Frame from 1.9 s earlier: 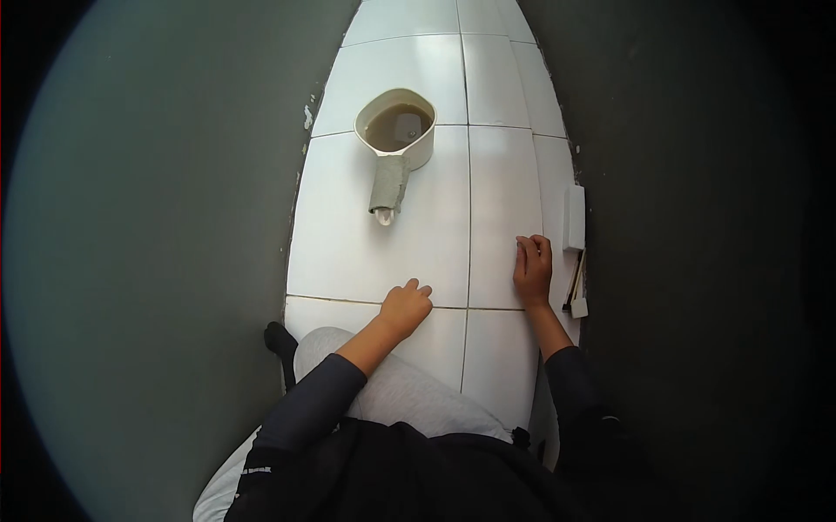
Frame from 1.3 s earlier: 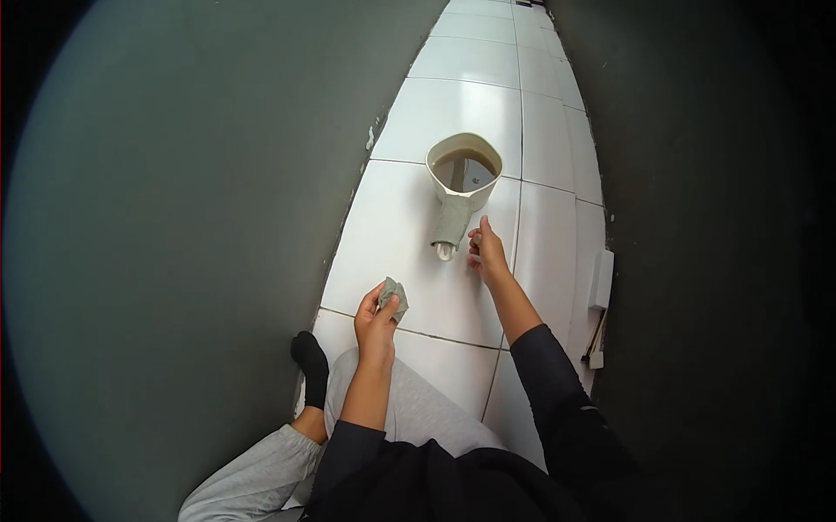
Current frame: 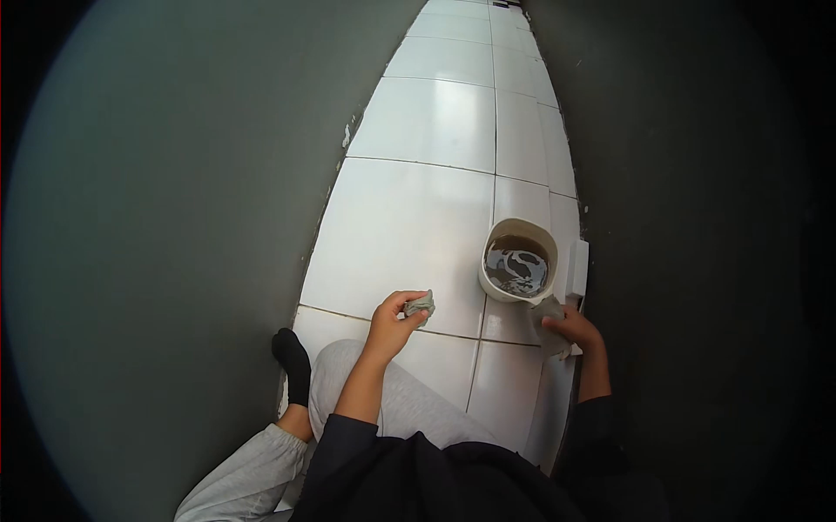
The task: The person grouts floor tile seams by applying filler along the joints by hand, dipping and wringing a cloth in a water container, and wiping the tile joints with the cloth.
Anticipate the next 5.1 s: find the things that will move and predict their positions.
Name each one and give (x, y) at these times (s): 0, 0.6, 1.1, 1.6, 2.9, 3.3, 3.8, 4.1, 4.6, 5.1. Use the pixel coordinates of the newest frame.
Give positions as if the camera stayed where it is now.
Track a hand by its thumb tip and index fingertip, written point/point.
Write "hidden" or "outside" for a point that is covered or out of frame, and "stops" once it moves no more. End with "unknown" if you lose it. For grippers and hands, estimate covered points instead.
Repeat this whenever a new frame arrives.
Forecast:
crumpled gray-green cloth: (419, 307) (467, 333) (458, 327) (453, 322) (408, 176) (438, 226) (447, 335) (425, 321) (428, 323) (372, 311)
small white wad: hidden (519, 266) hidden hidden (510, 258) (512, 262) (514, 267) (510, 245) (512, 262) (450, 311)
left hand: (425, 312)/(425, 293) (474, 337)/(475, 319) (466, 332)/(465, 315) (461, 322)/(459, 307) (400, 183)/(411, 174) (425, 227)/(439, 223) (455, 338)/(456, 320) (428, 324)/(427, 307) (431, 322)/(432, 307) (378, 318)/(374, 297)
right hand: (543, 315)/(541, 319) (522, 268)/(517, 260) (512, 269)/(510, 269) (513, 264)/(517, 255) (505, 267)/(511, 259) (505, 265)/(511, 259) (509, 272)/(510, 264) (512, 257)/(512, 252) (508, 268)/(514, 254) (455, 312)/(453, 302)

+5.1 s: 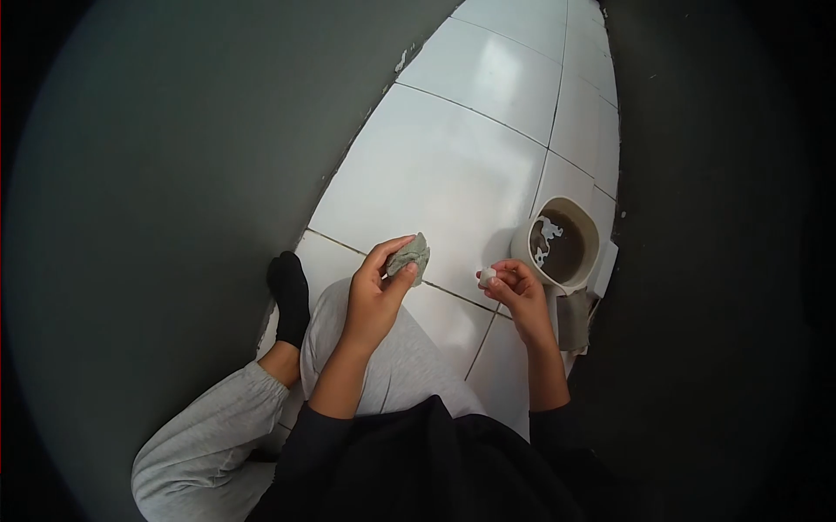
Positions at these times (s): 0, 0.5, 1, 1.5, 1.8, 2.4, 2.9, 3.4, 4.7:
crumpled gray-green cloth: (410, 257) (451, 323) (437, 293) (435, 291) (428, 295) (428, 292) (425, 295) (421, 295) (428, 321)
small white wad: (486, 277) (488, 303) (491, 309) (489, 306) (490, 307) (468, 296) (467, 296) (470, 296) (422, 278)
left hand: (417, 267)/(415, 241) (456, 332)/(460, 312) (445, 297)/(445, 281) (438, 292)/(444, 278) (431, 297)/(439, 279) (427, 293)/(433, 276) (424, 294)/(429, 276) (420, 294)/(426, 276) (428, 328)/(423, 322)
right hand: (491, 280)/(490, 268) (490, 310)/(491, 299) (491, 313)/(489, 304) (491, 312)/(490, 303) (486, 307)/(489, 308) (472, 302)/(473, 298) (472, 301)/(476, 302) (475, 302)/(476, 299) (431, 285)/(427, 276)

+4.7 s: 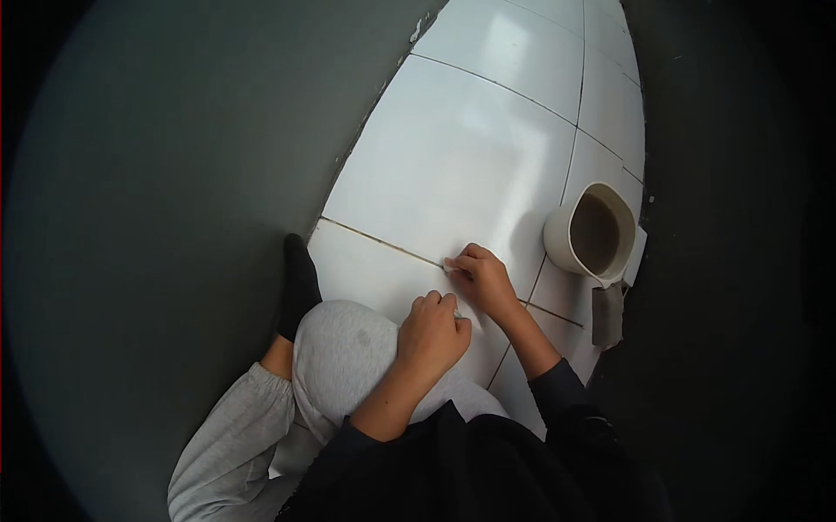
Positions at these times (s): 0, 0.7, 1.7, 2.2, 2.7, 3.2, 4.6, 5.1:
crumpled gray-green cloth: (456, 315) hidden hidden hidden hidden hidden (397, 298) (397, 297)
small white wad: (448, 266) (401, 247) (382, 239) (393, 243) (411, 250) (426, 253) (325, 217) (337, 221)
left hand: (456, 323)/(451, 316) (444, 322)/(432, 319) (448, 325)/(436, 322) (448, 327)/(438, 323) (451, 328)/(438, 324) (447, 324)/(436, 321) (392, 297)/(399, 299) (388, 297)/(398, 298)
right hand: (458, 273)/(453, 263) (412, 254)/(409, 248) (396, 247)/(392, 243) (400, 247)/(397, 244) (413, 251)/(414, 253) (429, 257)/(424, 251) (332, 218)/(331, 216) (338, 221)/(341, 222)

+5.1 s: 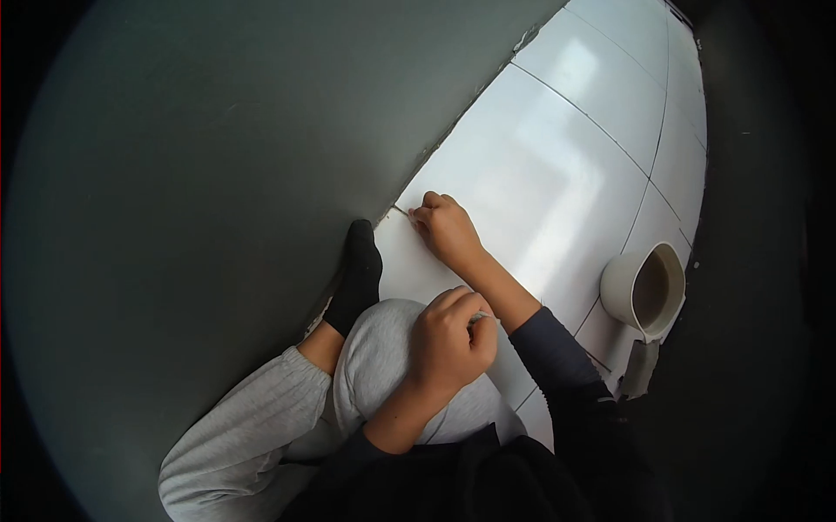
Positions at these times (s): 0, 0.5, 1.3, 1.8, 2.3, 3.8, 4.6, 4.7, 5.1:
crumpled gray-green cloth: (482, 317) (481, 316) (478, 319) (488, 319) (490, 307) (527, 322) (484, 324) (478, 320) (491, 302)
small white wad: (413, 215) (466, 254) (423, 220) (462, 249) (493, 272) (477, 266) (468, 261) (460, 254) (430, 229)
left hand: (474, 316)/(482, 318) (477, 314)/(483, 315) (474, 316)/(480, 317) (479, 317)/(484, 319) (489, 313)/(493, 300) (505, 325)/(500, 323) (479, 320)/(471, 302) (481, 312)/(468, 311) (479, 318)/(470, 283)
right hand: (415, 216)/(417, 218) (468, 255)/(465, 254) (434, 228)/(430, 226) (464, 250)/(463, 250) (496, 277)/(492, 272) (487, 278)/(479, 269) (473, 268)/(470, 264) (487, 278)/(483, 272) (439, 241)/(436, 235)

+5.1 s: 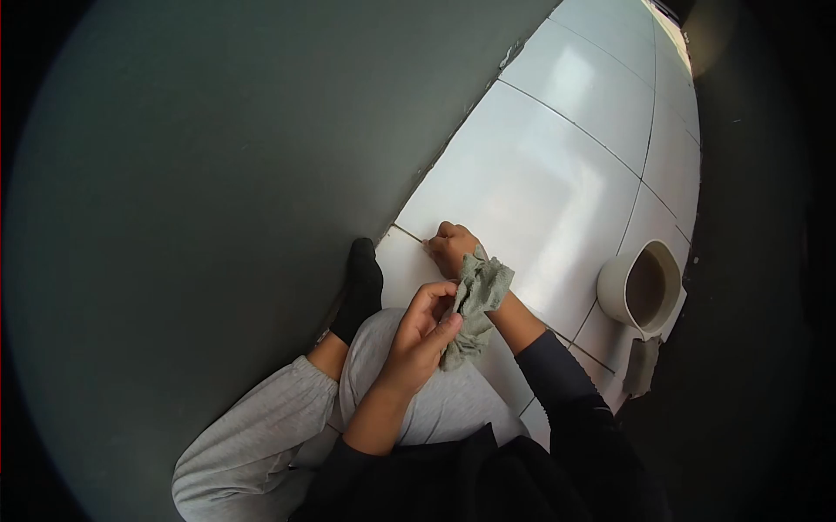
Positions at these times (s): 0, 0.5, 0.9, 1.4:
crumpled gray-green cloth: (477, 305) (486, 297) (490, 328) (484, 342)
small white wad: (427, 244) (430, 242) (472, 274) (462, 260)
left hand: (466, 320)/(458, 289) (451, 310)/(459, 294) (459, 306)/(467, 292) (459, 311)/(468, 305)
right hand: (436, 255)/(434, 249) (442, 255)/(436, 247) (475, 280)/(470, 274) (468, 267)/(462, 260)

